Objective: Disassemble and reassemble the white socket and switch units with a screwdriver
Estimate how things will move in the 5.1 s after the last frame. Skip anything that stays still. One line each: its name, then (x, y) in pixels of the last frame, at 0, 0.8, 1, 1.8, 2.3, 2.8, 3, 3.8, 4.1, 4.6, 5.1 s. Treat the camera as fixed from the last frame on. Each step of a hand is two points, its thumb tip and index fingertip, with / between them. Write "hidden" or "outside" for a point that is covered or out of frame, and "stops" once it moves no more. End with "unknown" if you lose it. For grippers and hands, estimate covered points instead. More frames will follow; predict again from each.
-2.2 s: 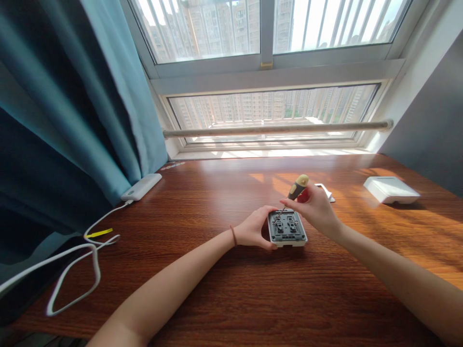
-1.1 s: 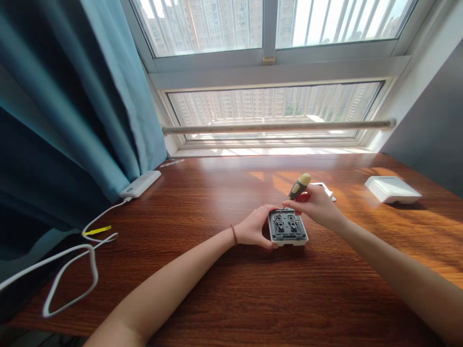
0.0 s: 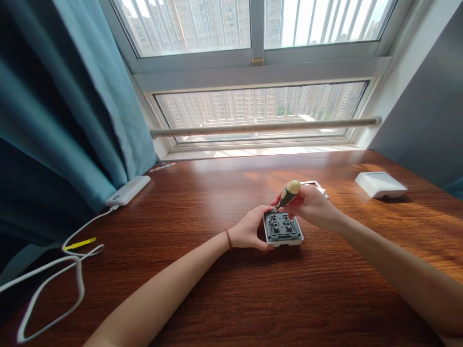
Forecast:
yellow and gray screwdriver: (284, 199) (346, 183) (350, 198) (349, 203) (348, 202) (352, 206) stops
white rectangular switch rocker: hidden (309, 194) (309, 194) (309, 194) (309, 194) (309, 194) (308, 193) (284, 213) (286, 224) (293, 218) (289, 219)
left hand: (273, 250)/(277, 210) (273, 251)/(277, 211) (272, 251)/(276, 209) (276, 251)/(275, 209) (276, 250)/(276, 209) (275, 255)/(276, 207) (275, 249)/(274, 206) (265, 206)/(271, 211) (285, 233)/(279, 231) (287, 233)/(281, 203) (293, 235)/(285, 211)
right hand: (279, 211)/(280, 204) (336, 173)/(331, 178) (345, 195)/(349, 199) (345, 203)/(350, 207) (344, 203)/(349, 206) (331, 195)/(335, 196) (309, 196)/(317, 192) (300, 218)/(301, 191) (296, 220)/(296, 202) (297, 213)/(296, 213) (293, 215)/(293, 214)

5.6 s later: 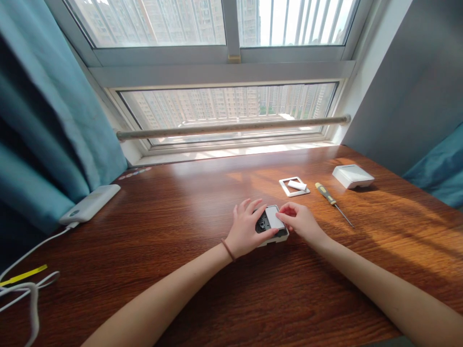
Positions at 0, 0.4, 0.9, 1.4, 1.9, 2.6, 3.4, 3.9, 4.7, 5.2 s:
white rectangular switch rocker: (297, 185) (297, 185) (297, 185) (297, 185) (297, 185) (297, 185) (297, 184) (284, 187) (265, 219) (267, 216)
left hand: (277, 233)/(271, 208) (278, 234)/(271, 207) (275, 231)/(271, 207) (275, 233)/(270, 208) (276, 232)/(272, 207) (276, 232)/(272, 212) (268, 221)/(265, 202) (257, 208)/(257, 200) (264, 219)/(265, 206) (267, 234)/(265, 204)
right hand: (276, 214)/(280, 216) (276, 215)/(281, 218) (274, 218)/(281, 218) (273, 217)/(284, 218) (273, 218)/(286, 219) (273, 218)/(288, 218) (301, 189)/(301, 180) (294, 193)/(294, 180) (276, 230)/(274, 202) (273, 231)/(274, 201)

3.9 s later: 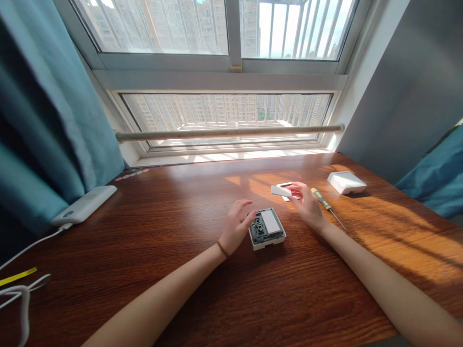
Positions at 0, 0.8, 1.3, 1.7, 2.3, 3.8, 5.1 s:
white rectangular switch rocker: (281, 191) (263, 221) (266, 218) (260, 222) (259, 221) (261, 225) (262, 225)
left hand: (255, 211)/(255, 203) (262, 222)/(263, 209) (265, 236)/(263, 208) (260, 236)/(253, 216) (263, 238)/(255, 217) (268, 251)/(262, 221) (263, 255)/(266, 220)
right hand: (291, 197)/(291, 185) (273, 232)/(272, 206) (270, 233)/(271, 205) (274, 222)/(267, 208) (270, 237)/(259, 230) (269, 238)/(263, 228) (293, 200)/(292, 195)

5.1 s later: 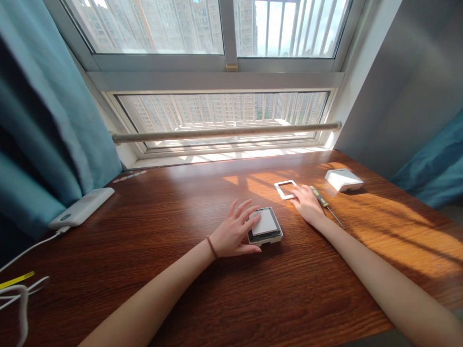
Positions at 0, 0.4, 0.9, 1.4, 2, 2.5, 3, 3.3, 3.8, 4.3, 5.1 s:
white square switch frame: (287, 190) (286, 188) (263, 210) (263, 211) (263, 210) (264, 221) stops
left hand: (260, 254)/(264, 219) (261, 244)/(262, 214) (262, 235)/(253, 198) (259, 230)/(249, 196) (255, 227)/(250, 198) (259, 246)/(258, 214) (259, 249)/(258, 214) (258, 250)/(257, 215) (259, 246)/(258, 214) stops
right hand: (291, 198)/(289, 194) (289, 197)/(286, 198) (273, 225)/(267, 224) (273, 226)/(268, 221) (279, 222)/(272, 192) (282, 239)/(269, 200) (283, 240)/(268, 201) (283, 243)/(268, 202) stops

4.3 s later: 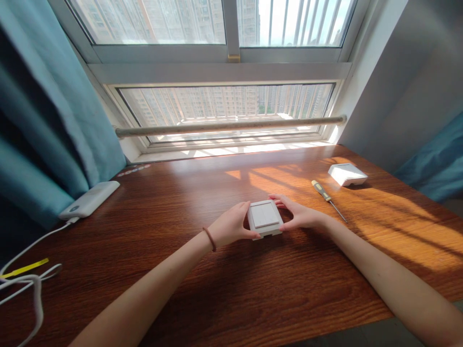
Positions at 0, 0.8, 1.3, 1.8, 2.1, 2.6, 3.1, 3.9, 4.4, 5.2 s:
yellow and gray screwdriver: (326, 197) (326, 197) (326, 197) (326, 197) (322, 191) (321, 190) (326, 183) (330, 187) stops
square white switch base unit: (265, 223) (266, 223) (265, 221) (265, 219) (265, 219) (265, 219) (265, 219) (265, 219) (266, 218) (341, 205)
white rectangular switch rocker: (270, 214) (270, 214) (270, 214) (270, 214) (270, 214) (270, 214) (270, 214) (269, 214) (270, 212) (356, 199)
white rectangular switch rocker: (260, 216) (260, 216) (260, 216) (260, 216) (260, 216) (260, 216) (260, 216) (259, 215) (259, 214) (339, 199)
white square switch frame: (265, 216) (265, 217) (265, 216) (265, 217) (265, 217) (265, 217) (265, 217) (265, 217) (266, 215) (341, 201)
left hand: (262, 239)/(260, 210) (261, 238)/(258, 207) (262, 239)/(255, 202) (263, 240)/(258, 209) (259, 245)/(255, 204) (256, 244)/(255, 202) (257, 242)/(257, 204) (256, 245)/(255, 206) (257, 242)/(257, 205) (339, 226)/(327, 198)
right hand: (281, 233)/(269, 198) (283, 232)/(269, 198) (282, 232)/(268, 199) (290, 195)/(288, 184) (318, 191)/(321, 191) (320, 190)/(321, 191) (324, 183)/(327, 182) (283, 239)/(273, 190) (280, 236)/(272, 191) (362, 220)/(353, 185)

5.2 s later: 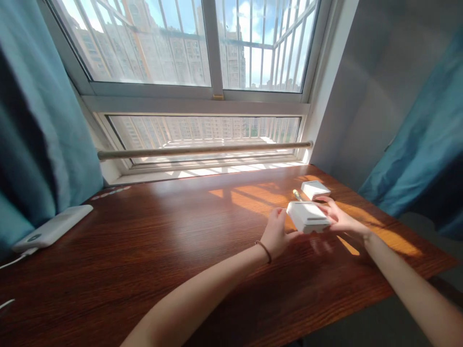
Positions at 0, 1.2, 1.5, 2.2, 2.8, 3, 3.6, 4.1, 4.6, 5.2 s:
square white switch base unit: (307, 218) (334, 207) (333, 206) (330, 207) stops
white rectangular switch rocker: (312, 211) (337, 201) (337, 200) (333, 202) stops
white rectangular switch rocker: (302, 212) (330, 203) stops
white square switch frame: (307, 214) (334, 204) stops
left hand: (304, 236)/(294, 212) (348, 234)/(331, 208) (350, 232)/(336, 205) (273, 240)/(269, 206) (232, 299)/(241, 245) (241, 297)/(254, 267) (238, 272)/(240, 239) (238, 272)/(237, 235) (240, 272)/(238, 234) (240, 275)/(235, 232)
right hand: (323, 229)/(316, 199) (351, 211)/(339, 192) (351, 210)/(338, 193) unknown

